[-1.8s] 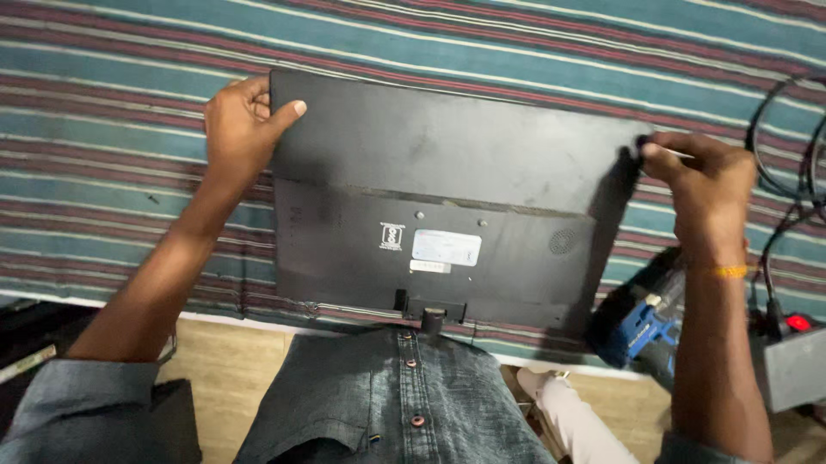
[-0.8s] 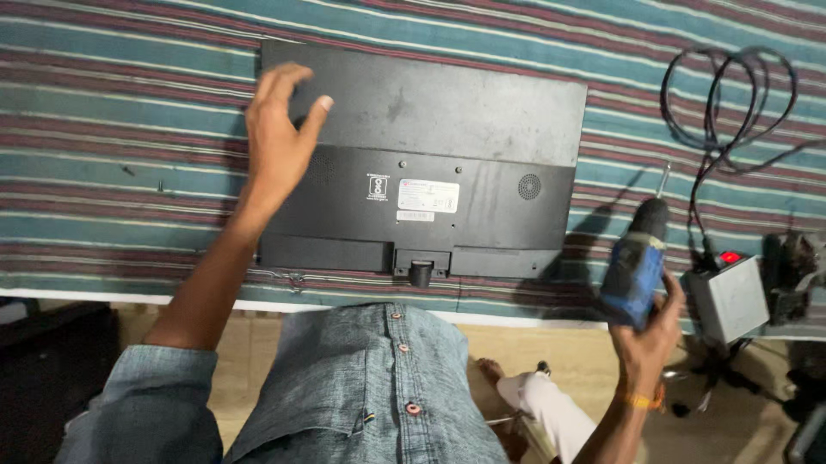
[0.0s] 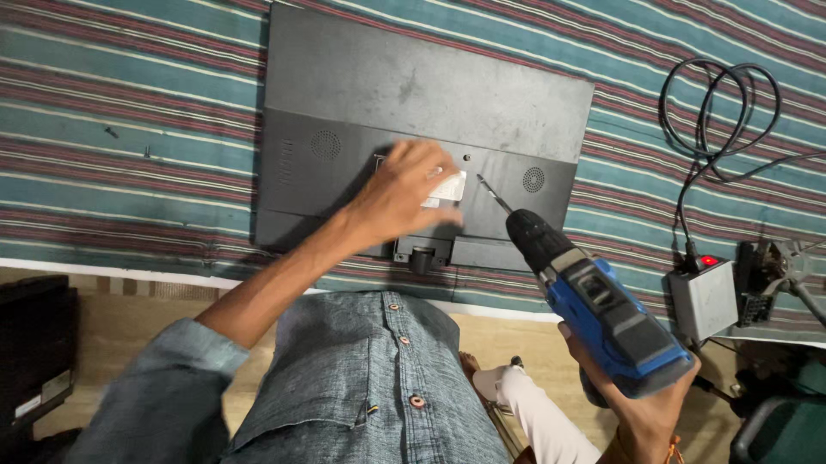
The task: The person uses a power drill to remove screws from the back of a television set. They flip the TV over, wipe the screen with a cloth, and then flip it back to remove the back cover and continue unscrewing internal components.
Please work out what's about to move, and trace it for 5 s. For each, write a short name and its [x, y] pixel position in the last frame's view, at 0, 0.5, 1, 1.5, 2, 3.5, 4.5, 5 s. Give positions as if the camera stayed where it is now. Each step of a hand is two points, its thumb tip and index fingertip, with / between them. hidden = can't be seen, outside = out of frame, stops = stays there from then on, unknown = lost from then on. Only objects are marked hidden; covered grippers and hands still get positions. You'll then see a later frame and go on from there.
blue and black cordless drill: [600, 307] [614, 346] [589, 366] [603, 314] [600, 272] [600, 178] [643, 264] [592, 228]
black plastic stand bracket: [422, 253] [418, 263] [126, 128] [133, 137] stops
small silver screw: [466, 157] [466, 157] [466, 157] [466, 157] [466, 157] [465, 159] [447, 144] [418, 136]
left hand: [458, 228]/[454, 184] [430, 288]/[441, 244] [143, 132]/[109, 104] [292, 115]/[268, 84] [475, 172]/[475, 147] [473, 172]/[475, 157] [441, 146]/[451, 132] [415, 145]/[423, 129]
right hand: [572, 344]/[597, 327] [575, 369]/[608, 354] [558, 390]/[582, 370] [564, 339]/[595, 317] [569, 310]/[604, 290] [593, 239]/[611, 195] [611, 316]/[626, 276] [570, 274]/[589, 222]

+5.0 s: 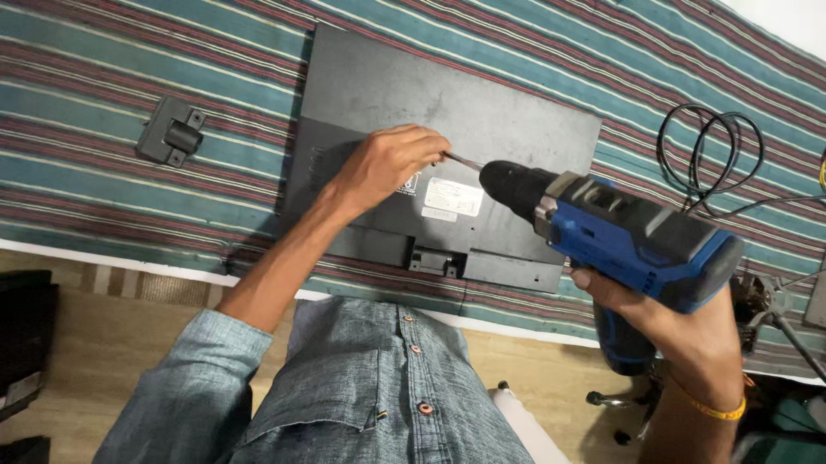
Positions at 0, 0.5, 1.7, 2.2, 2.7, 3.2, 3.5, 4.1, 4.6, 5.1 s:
blue and black cordless drill: [613, 238] [616, 234] [568, 207] [563, 178] [712, 255] [638, 249] [626, 254] stops
small silver screw: [444, 153] hidden hidden hidden hidden hidden [136, 29] stops
small silver screw: [433, 164] [433, 164] hidden [435, 162] [322, 112] [206, 60] [136, 29] stops
left hand: [438, 161]/[447, 147] [343, 97]/[353, 93] [439, 172]/[440, 156] [442, 174]/[442, 160] [361, 94]/[354, 99] [176, 29]/[169, 17] [283, 75]/[265, 56] [329, 88]/[301, 70] [328, 84]/[297, 69] [326, 76]/[301, 71]
right hand: [582, 285]/[600, 239] [584, 273]/[609, 232] [558, 259]/[551, 184] [556, 236]/[546, 156] [665, 296]/[701, 269] [639, 277]/[645, 237] [639, 255]/[645, 232] [575, 170]/[591, 167] [580, 176]/[597, 170] [575, 169]/[605, 168]

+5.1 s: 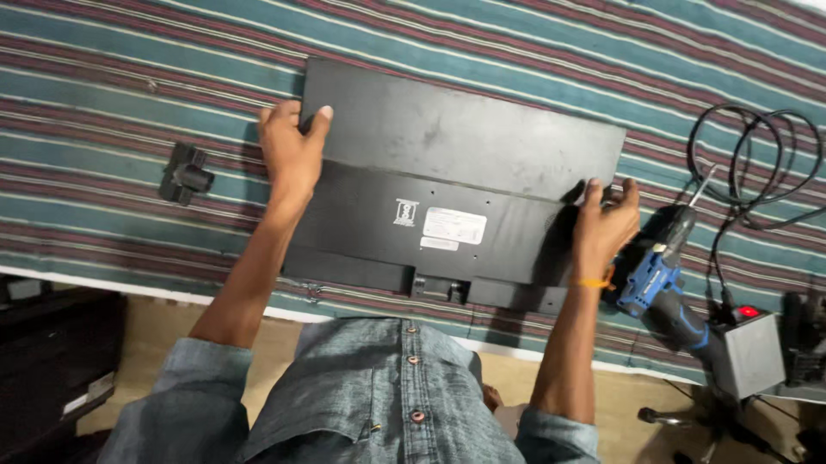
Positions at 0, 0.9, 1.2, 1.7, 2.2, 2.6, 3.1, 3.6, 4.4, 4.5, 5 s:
black flat-screen television: [443, 189] [450, 193] [448, 197] [446, 200] [441, 201] [442, 200] [445, 195] [448, 202] [445, 207] [442, 216] [445, 219]
left hand: [326, 110]/[303, 106] [293, 74]/[291, 108] [290, 88]/[296, 111] [285, 93]/[296, 114] [307, 97]/[296, 106] [298, 85]/[295, 110] [292, 64]/[295, 111] [294, 64]/[294, 111] [313, 90]/[308, 112] [313, 97]/[308, 121] [316, 104]/[312, 127]
right hand: [595, 182]/[630, 180] [603, 172]/[622, 181] [602, 173]/[618, 183] [607, 175]/[614, 180] [604, 167]/[611, 184] [599, 110]/[610, 129] [616, 117]/[633, 134] [633, 126]/[644, 134] [634, 148]/[631, 156] [628, 153]/[623, 169] [634, 166]/[626, 176]

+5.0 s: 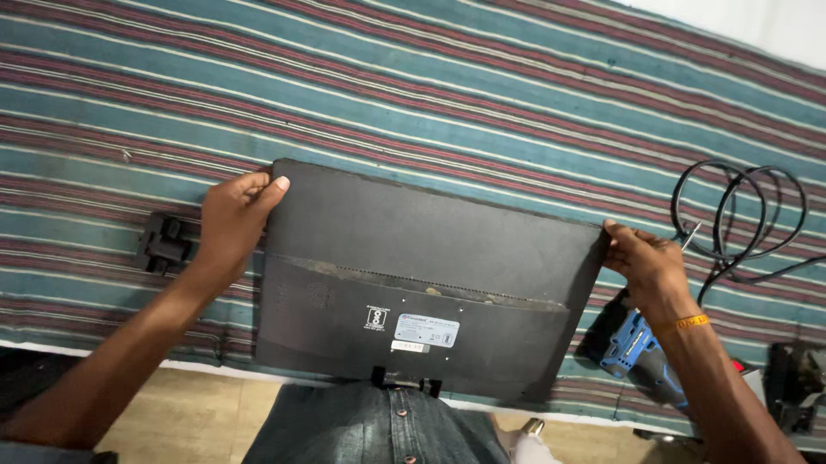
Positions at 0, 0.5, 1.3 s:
black flat-screen television: [423, 285] [424, 286] [470, 231]
left hand: [288, 181]/[285, 200] [289, 195]/[291, 194] [246, 142]/[224, 134]
right hand: [614, 227]/[607, 234] [614, 230]/[609, 235] [783, 268]/[767, 271]

